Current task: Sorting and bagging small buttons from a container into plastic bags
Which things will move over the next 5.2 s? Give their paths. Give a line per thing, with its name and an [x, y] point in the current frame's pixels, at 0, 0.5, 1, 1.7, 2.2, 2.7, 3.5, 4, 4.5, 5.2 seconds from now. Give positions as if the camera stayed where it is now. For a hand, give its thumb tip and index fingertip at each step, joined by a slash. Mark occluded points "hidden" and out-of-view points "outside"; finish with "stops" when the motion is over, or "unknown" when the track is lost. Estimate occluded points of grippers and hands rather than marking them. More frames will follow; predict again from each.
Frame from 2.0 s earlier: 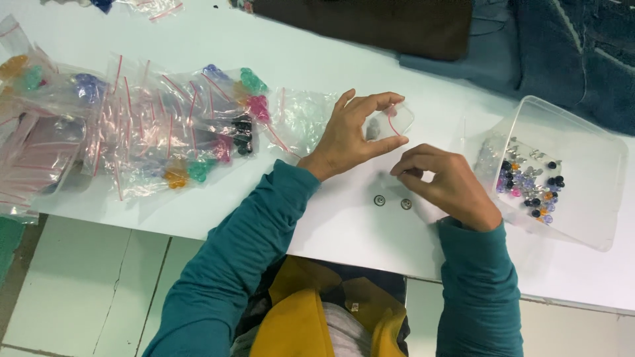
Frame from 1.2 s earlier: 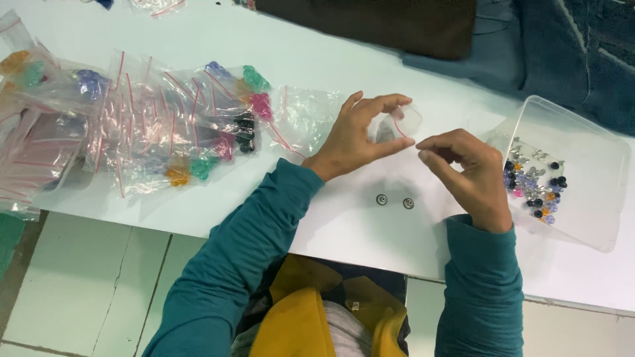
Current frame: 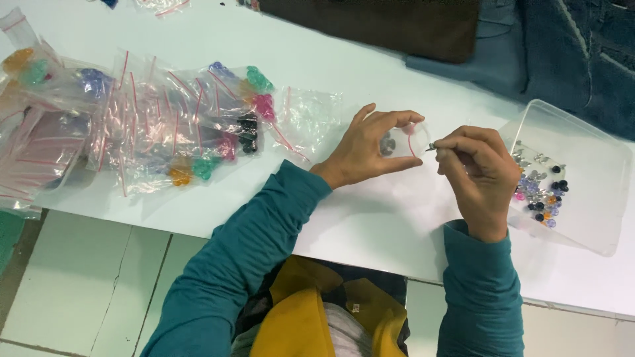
small zip bag with metal buttons: [405, 141] [401, 135] [403, 134] [426, 130] [424, 129] [418, 136] [404, 138] [405, 143] [403, 141] [400, 143]
left hand: [420, 165]/[420, 117] [419, 154]/[409, 112] [421, 149]/[402, 110] [412, 149]/[412, 131] [406, 139]/[407, 135] [404, 143]/[405, 134] [404, 144]/[399, 139] [409, 153]/[400, 148] [410, 153]/[395, 150] [409, 151]/[402, 138]
right hand: [441, 148]/[441, 142] [441, 140]/[446, 125] [404, 136]/[404, 154] [417, 137]/[416, 140] [406, 140]/[411, 128] [409, 142]/[410, 133] [398, 148]/[404, 146] [424, 138]/[424, 133] [405, 148]/[409, 142] [405, 147]/[410, 141]

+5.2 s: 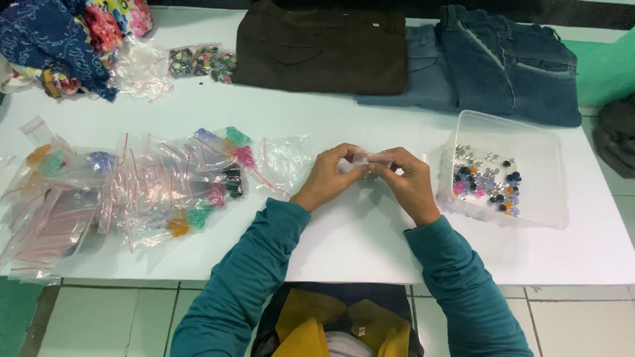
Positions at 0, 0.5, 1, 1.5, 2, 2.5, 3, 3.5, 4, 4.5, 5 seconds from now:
small zip bag with metal buttons: [365, 164] [366, 163] [365, 166] [363, 167] [294, 139] [209, 138] stops
clear plastic container of buttons: [505, 170] [505, 170] [505, 170] [505, 170] [505, 170] [505, 170] [505, 170] [505, 170] [507, 186] [512, 201] [504, 201]
left hand: [372, 168]/[364, 159] [362, 158]/[360, 153] [367, 159]/[366, 153] [360, 154]/[360, 148] [258, 163]/[248, 140] [246, 178]/[229, 155] [286, 193]/[281, 177] [439, 177]/[449, 168] [452, 225]/[448, 211] [448, 229]/[444, 231] [437, 222]/[453, 233]
right hand: [368, 166]/[371, 160] [368, 165]/[374, 163] [371, 162]/[372, 159] [360, 170]/[358, 167] [289, 136]/[291, 132] [203, 143]/[195, 131] [298, 154]/[285, 143] [480, 159]/[468, 147] [503, 222]/[491, 214] [509, 242]/[491, 234] [521, 250]/[500, 238]

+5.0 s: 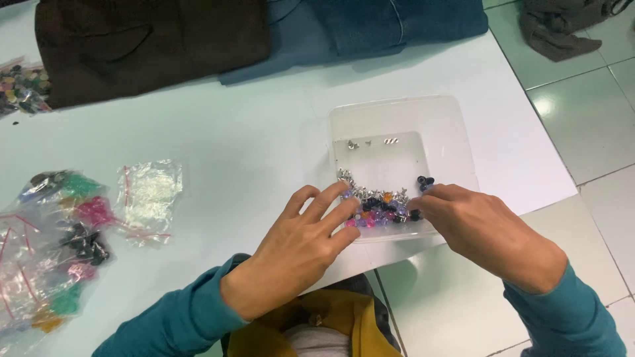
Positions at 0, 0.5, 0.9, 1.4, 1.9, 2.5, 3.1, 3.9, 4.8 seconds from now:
black button: hidden hidden hidden hidden [365, 188] [273, 180] [262, 183] stops
left hand: [326, 225]/[344, 235] [364, 195]/[362, 207] [363, 198]/[366, 205] [387, 189]/[375, 197] [362, 193]/[344, 187] [260, 184]/[254, 186] [394, 187]/[391, 185] [414, 175]/[410, 169] [328, 167]/[327, 156]
right hand: [431, 217]/[410, 206] [398, 206]/[401, 214] [391, 209]/[396, 210] [404, 190]/[397, 187] [371, 189]/[359, 184] [280, 178]/[274, 180] [441, 181]/[443, 181] [439, 183]/[436, 176] [409, 165]/[420, 173]

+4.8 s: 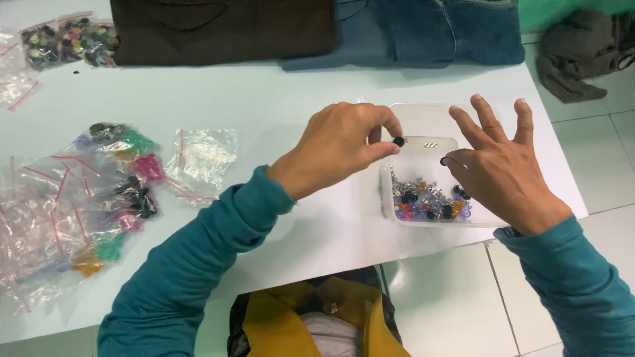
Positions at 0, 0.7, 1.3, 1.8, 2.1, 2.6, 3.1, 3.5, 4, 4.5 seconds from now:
black button: [399, 142] [328, 159] [336, 169] [323, 172] [306, 172] [316, 163] stops
black button: hidden hidden hidden [353, 175] [314, 175] stops
black button: hidden hidden hidden hidden hidden hidden hidden hidden [389, 175] [326, 183]
left hand: [395, 148]/[395, 139] [323, 163]/[324, 159] [329, 173]/[331, 161] [317, 178]/[319, 168] [306, 179]/[308, 169] [402, 183]/[403, 184] [403, 185]/[400, 184] [407, 184]/[406, 180] [369, 152]/[370, 165] [302, 191]/[296, 185]
right hand: [452, 163]/[460, 171] [382, 151]/[396, 159] [398, 174]/[397, 166] [355, 182]/[352, 173] [329, 177]/[327, 172] [432, 196]/[428, 189] [428, 206]/[427, 201] [420, 203]/[427, 197] [394, 179]/[397, 169] [333, 188]/[332, 181]

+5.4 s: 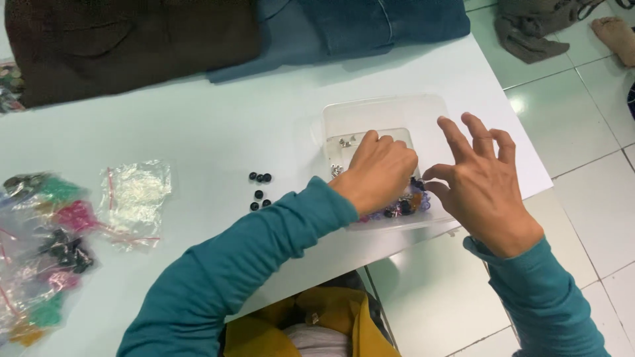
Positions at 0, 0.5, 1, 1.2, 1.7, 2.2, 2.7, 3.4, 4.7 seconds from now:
clear plastic container of buttons: [389, 162] [389, 162] [389, 162] [389, 162] [389, 162] [429, 159] [418, 160] stops
black button: hidden hidden [372, 163] [296, 187] [263, 212] hidden hidden hidden hidden
black button: hidden hidden [384, 172] [313, 203] [274, 210] hidden hidden hidden [277, 211]
left hand: [396, 170]/[397, 179] [408, 174]/[408, 180] [368, 167]/[365, 157] [291, 196]/[286, 186] [254, 219]/[254, 207] [363, 162]/[364, 154] [398, 177]/[401, 189] [388, 186]/[390, 188] [259, 237]/[255, 222]
right hand: [432, 182]/[433, 181] [427, 178]/[425, 180] [388, 178]/[389, 168] [313, 214]/[310, 199] [283, 214]/[279, 211] [328, 237]/[326, 234] [457, 183]/[439, 184] [424, 196]/[415, 192] [273, 233]/[268, 225]

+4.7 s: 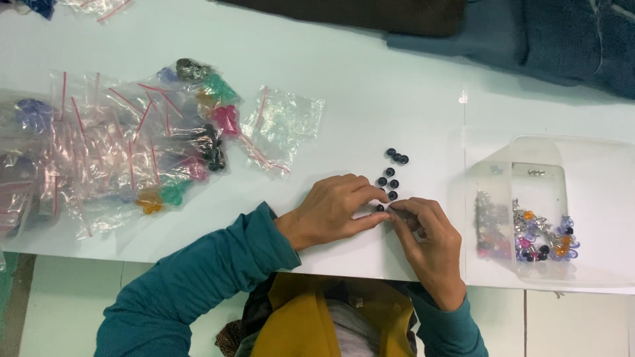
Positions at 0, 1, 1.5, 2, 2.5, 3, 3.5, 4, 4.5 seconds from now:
empty small zip bag: [289, 117] [289, 117] [289, 117] [289, 117] [302, 120] [365, 116] [377, 135] [368, 137] [382, 146]
left hand: [385, 214]/[385, 198] [372, 176]/[378, 168] [385, 150]/[393, 144] [363, 141]/[373, 137] [277, 102]/[272, 95] [359, 120]/[375, 117] [379, 147]/[378, 119] [370, 139]/[357, 137] [388, 174]/[385, 106]
right hand: [394, 215]/[394, 206] [410, 195]/[407, 171] [414, 176]/[410, 151] [411, 180]/[409, 160] [324, 152]/[317, 139] [377, 135]/[383, 109] [390, 135]/[393, 129] [361, 158]/[375, 132] [374, 154]/[373, 157]

